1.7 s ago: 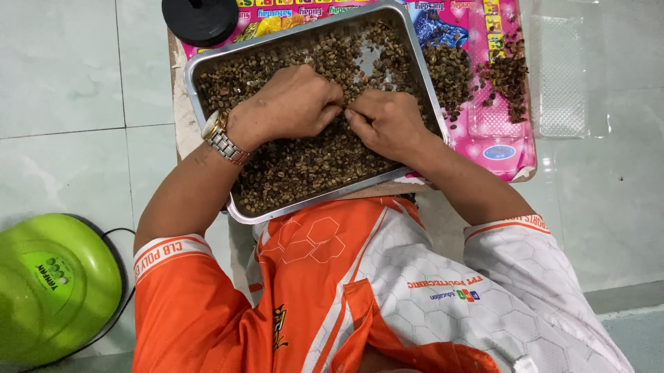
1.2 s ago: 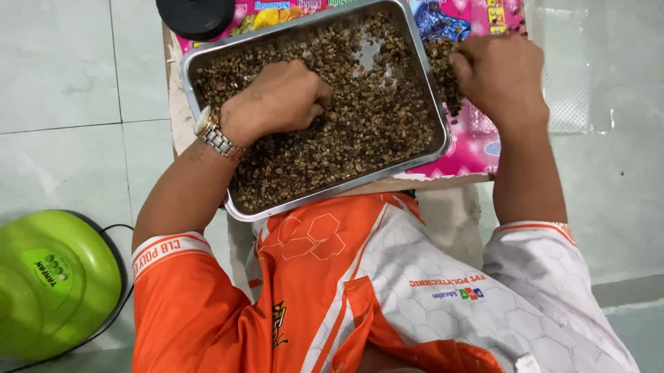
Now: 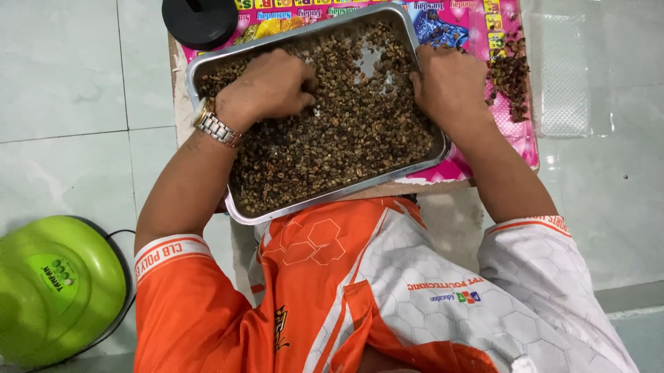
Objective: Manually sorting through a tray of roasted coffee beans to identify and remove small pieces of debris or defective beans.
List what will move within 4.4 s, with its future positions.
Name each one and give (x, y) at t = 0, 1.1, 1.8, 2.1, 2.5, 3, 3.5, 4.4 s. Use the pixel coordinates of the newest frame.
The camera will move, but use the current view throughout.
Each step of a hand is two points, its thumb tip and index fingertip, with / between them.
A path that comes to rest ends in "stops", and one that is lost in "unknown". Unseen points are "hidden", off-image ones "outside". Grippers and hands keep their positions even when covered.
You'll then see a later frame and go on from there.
small dark coffee bean: hidden hidden hidden hidden hidden (352, 91) (352, 87) (464, 59)
left hand: (304, 100)/(306, 95) (315, 112)/(301, 94) (318, 121)/(316, 127) (320, 94)/(314, 102) (320, 88)/(357, 33) (336, 95)/(347, 89) (333, 83)/(339, 89) (308, 119)/(321, 108)
right hand: (424, 71)/(431, 63) (410, 71)/(420, 51) (347, 116)/(351, 115) (351, 98)/(366, 110) (352, 88)/(354, 74) (355, 94)/(353, 86) (360, 89)/(357, 85) (472, 65)/(470, 57)

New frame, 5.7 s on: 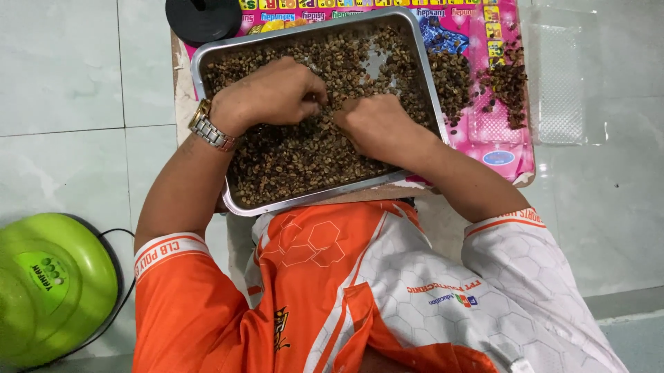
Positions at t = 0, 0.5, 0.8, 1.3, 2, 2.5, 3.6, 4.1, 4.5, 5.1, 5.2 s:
left hand: (308, 108)/(319, 102) (302, 144)/(304, 140) (304, 112)/(314, 117) (310, 116)/(323, 100) (311, 113)/(319, 95) (309, 142)/(315, 126) (312, 132)/(313, 119) (312, 146)/(315, 126) (308, 133)/(309, 130) (312, 128)/(320, 111) (310, 127)/(320, 110)
right hand: (355, 126)/(355, 125) (337, 135)/(338, 124) (355, 135)/(353, 132) (361, 120)/(351, 113) (464, 56)/(460, 42) (410, 94)/(407, 68) (427, 77)/(422, 63) (475, 62)/(465, 47) (361, 129)/(363, 112) (374, 114)/(361, 111) (381, 114)/(357, 103)

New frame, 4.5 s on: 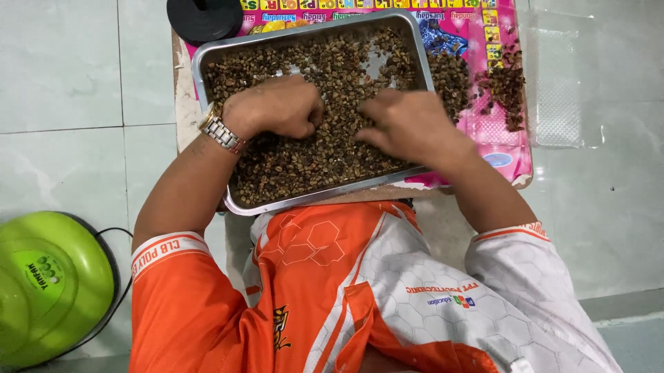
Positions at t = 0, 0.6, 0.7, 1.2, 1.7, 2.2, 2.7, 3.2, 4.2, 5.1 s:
left hand: (309, 133)/(310, 131) (312, 128)/(321, 111) (311, 127)/(320, 111) (312, 129)/(319, 111) (313, 130)/(320, 110) (314, 131)/(319, 110) (316, 131)/(319, 110) (317, 132)/(320, 110) (318, 133)/(320, 108) (303, 131)/(310, 128)
right hand: (361, 130)/(364, 113) (375, 116)/(361, 113) (382, 116)/(358, 105) (387, 103)/(364, 89) (471, 70)/(449, 46) (456, 76)/(453, 53) (466, 66)/(460, 58) (468, 70)/(454, 52) (471, 87)/(439, 65) (337, 158)/(339, 121)

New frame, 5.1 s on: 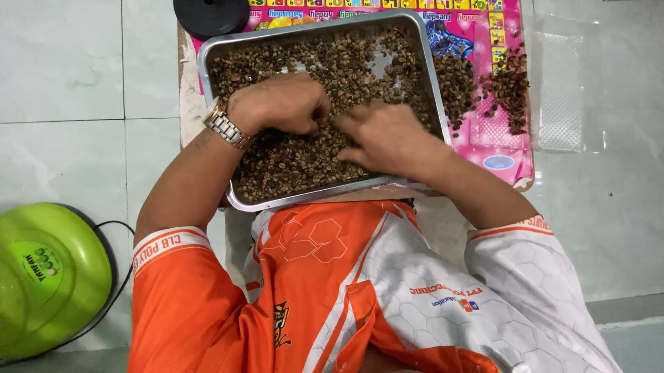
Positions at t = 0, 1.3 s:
left hand: (305, 129)/(313, 126) (330, 92)/(338, 92)
right hand: (339, 156)/(342, 120) (340, 127)/(345, 119)

